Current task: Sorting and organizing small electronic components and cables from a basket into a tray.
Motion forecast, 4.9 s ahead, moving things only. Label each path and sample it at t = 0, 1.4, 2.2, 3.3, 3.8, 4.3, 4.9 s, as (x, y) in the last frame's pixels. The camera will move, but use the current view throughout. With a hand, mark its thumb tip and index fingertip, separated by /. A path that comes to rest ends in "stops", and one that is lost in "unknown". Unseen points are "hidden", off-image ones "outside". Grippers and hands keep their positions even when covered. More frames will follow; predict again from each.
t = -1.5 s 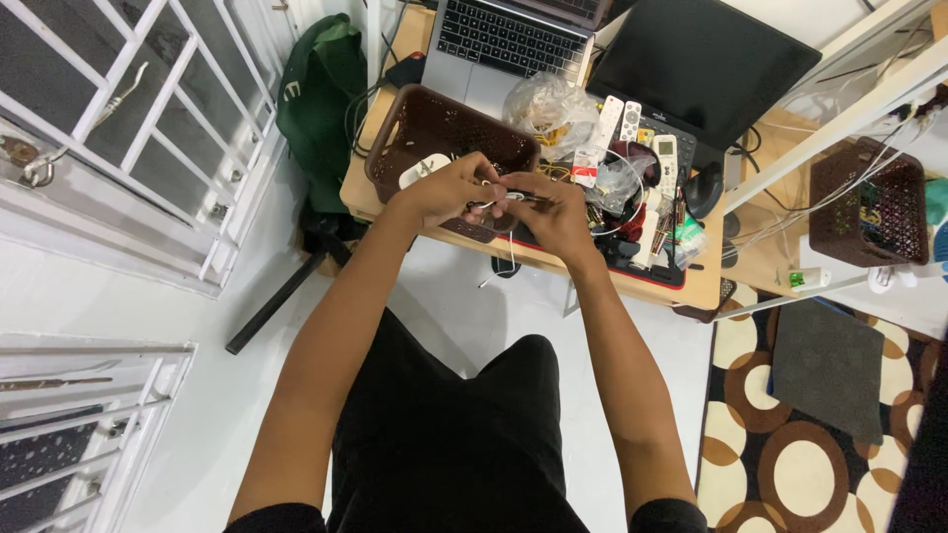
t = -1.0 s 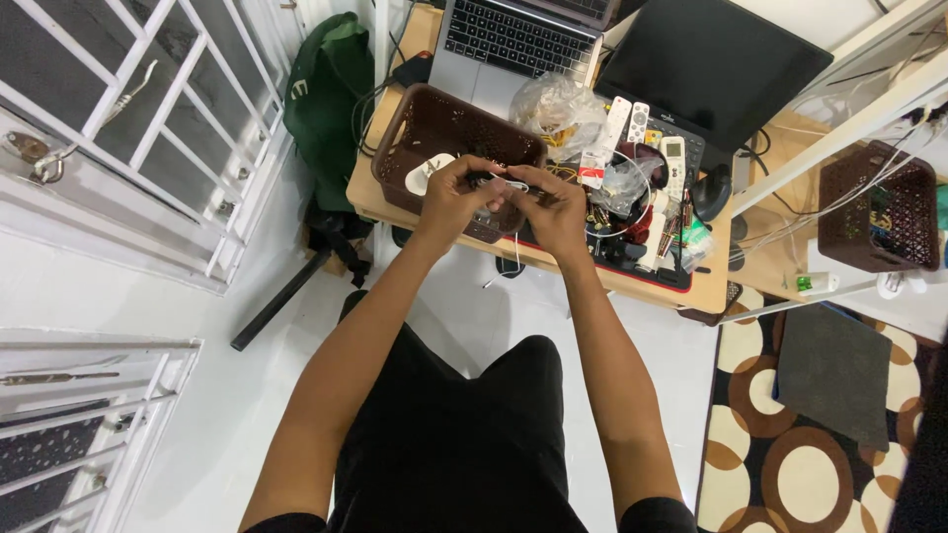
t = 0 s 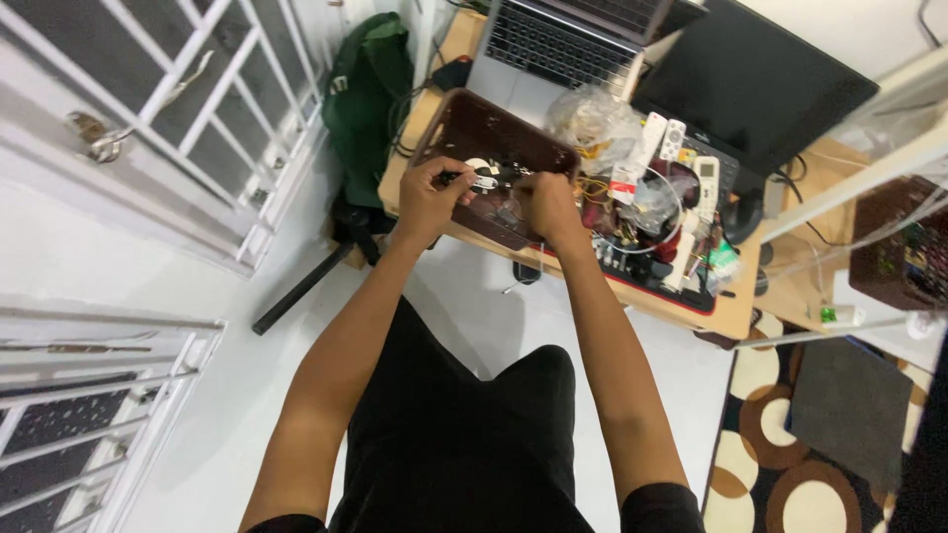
black and white cable bundle: (480, 179) (485, 172) (502, 174) (504, 154) (495, 125) (522, 138) (608, 213)
left hand: (474, 175)/(473, 173) (479, 167)/(478, 163) (498, 165)/(496, 163) (499, 145)/(500, 148) (482, 122)/(479, 124) (498, 138)/(505, 136) (617, 222)/(613, 213)
right hand: (520, 188)/(519, 186) (536, 166)/(517, 155) (556, 177)/(556, 147) (497, 186)/(485, 198) (502, 239)/(500, 252) (551, 210)/(561, 174) (624, 226)/(631, 195)

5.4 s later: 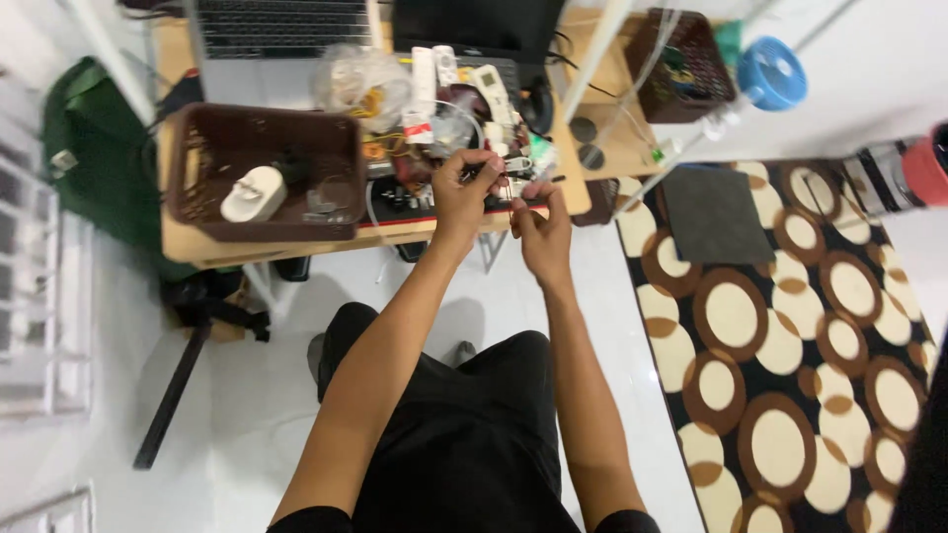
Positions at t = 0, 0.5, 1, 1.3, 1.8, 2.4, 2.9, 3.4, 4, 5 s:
black and white cable bundle: (501, 172) (547, 172) (565, 193) (562, 213) (547, 194) (556, 200) (574, 209) (564, 227) (572, 221) (583, 175)
left hand: (500, 161)/(496, 162) (531, 171)/(531, 172) (542, 184)/(544, 182) (561, 212)/(557, 203) (547, 193)/(541, 192) (536, 199)/(538, 199) (550, 202)/(549, 200) (559, 219)/(560, 208) (567, 224)/(580, 208) (589, 181)/(585, 167)
right hand: (516, 203)/(529, 197) (592, 240)/(576, 251) (604, 230)/(605, 192) (569, 226)/(578, 192) (554, 231)/(569, 222) (595, 252)/(589, 250) (584, 246)/(593, 215) (597, 248)/(586, 218) (570, 221)/(577, 198) (592, 190)/(599, 170)

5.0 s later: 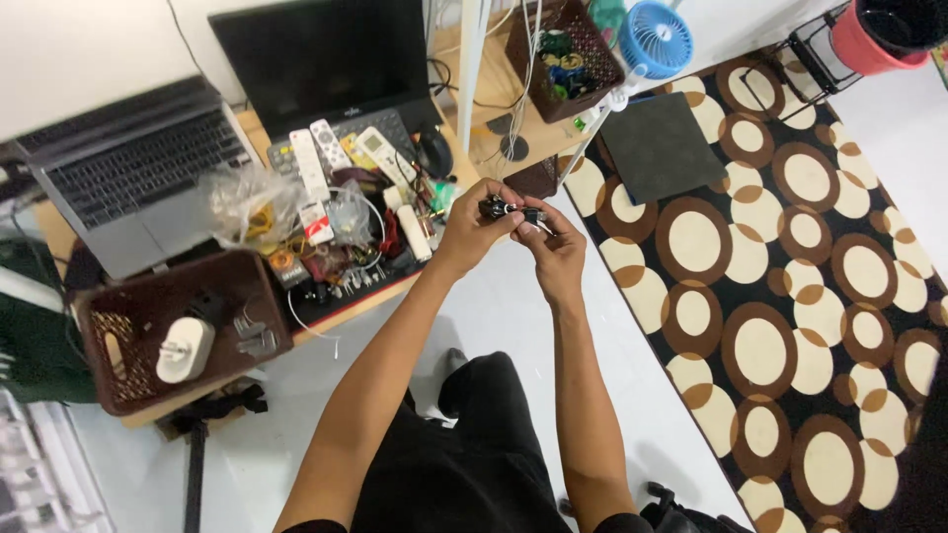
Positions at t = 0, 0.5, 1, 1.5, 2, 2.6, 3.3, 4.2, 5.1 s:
black and white cable bundle: (511, 210) (557, 149) (594, 105) (586, 84) (577, 90) hidden hidden hidden hidden
white power adapter: (184, 349) (184, 349) (184, 349) (184, 349) (184, 349) (184, 349) (184, 349) (215, 316) (211, 305)
small black plastic device: (207, 306) (207, 306) hidden hidden hidden hidden hidden hidden (374, 198)
left hand: (518, 216)/(511, 204) (555, 158)/(556, 141) (577, 114)/(580, 102) (568, 99)/(576, 91) (563, 110)/(572, 100) (535, 135)/(535, 98) (309, 231)/(301, 217) (252, 318)/(236, 307) (206, 290)/(180, 273)
right hand: (523, 223)/(526, 199) (583, 147)/(582, 136) (612, 94)/(613, 89) (603, 92)/(595, 79) (598, 113)/(593, 93) (561, 104)/(561, 91) (383, 219)/(379, 206) (276, 286)/(245, 271) (389, 201)/(386, 174)

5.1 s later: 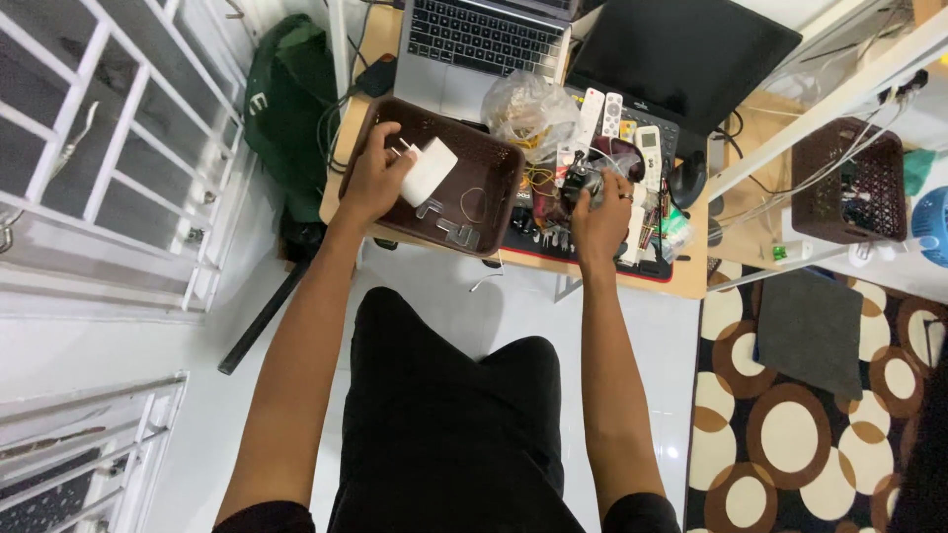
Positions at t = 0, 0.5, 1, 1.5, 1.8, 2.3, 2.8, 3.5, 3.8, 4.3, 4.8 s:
white power adapter: (427, 170) (429, 164) (451, 166) (456, 158) (447, 172) (450, 186) (406, 175) (419, 169) stops
small L-shaped metal piece: (430, 207) (430, 207) (430, 207) (417, 167) (409, 142) (386, 154) (378, 154) (396, 165) (396, 163) stops
bunch of small metal brackets: (456, 231) (456, 231) (456, 231) (456, 231) (456, 231) (456, 231) (456, 231) (456, 231) (456, 231) (463, 208) (470, 181)
left hand: (411, 157)/(397, 130) (420, 143)/(427, 123) (416, 193)/(416, 181) (427, 188)/(431, 185) (405, 144)/(396, 136) (389, 156)/(385, 144) (380, 154)/(375, 142) (405, 170)/(397, 162) (406, 168)/(398, 159) (408, 166)/(399, 154) (409, 164)/(401, 151)
right hand: (585, 191)/(603, 169) (467, 190)/(471, 139) (450, 191)/(475, 155) (451, 179)/(480, 149) (449, 192)/(468, 156) (464, 197)/(470, 169) (427, 175)/(410, 145) (475, 184)/(480, 179) (469, 187)/(476, 188) (453, 215)/(455, 213) (472, 175)/(467, 174)

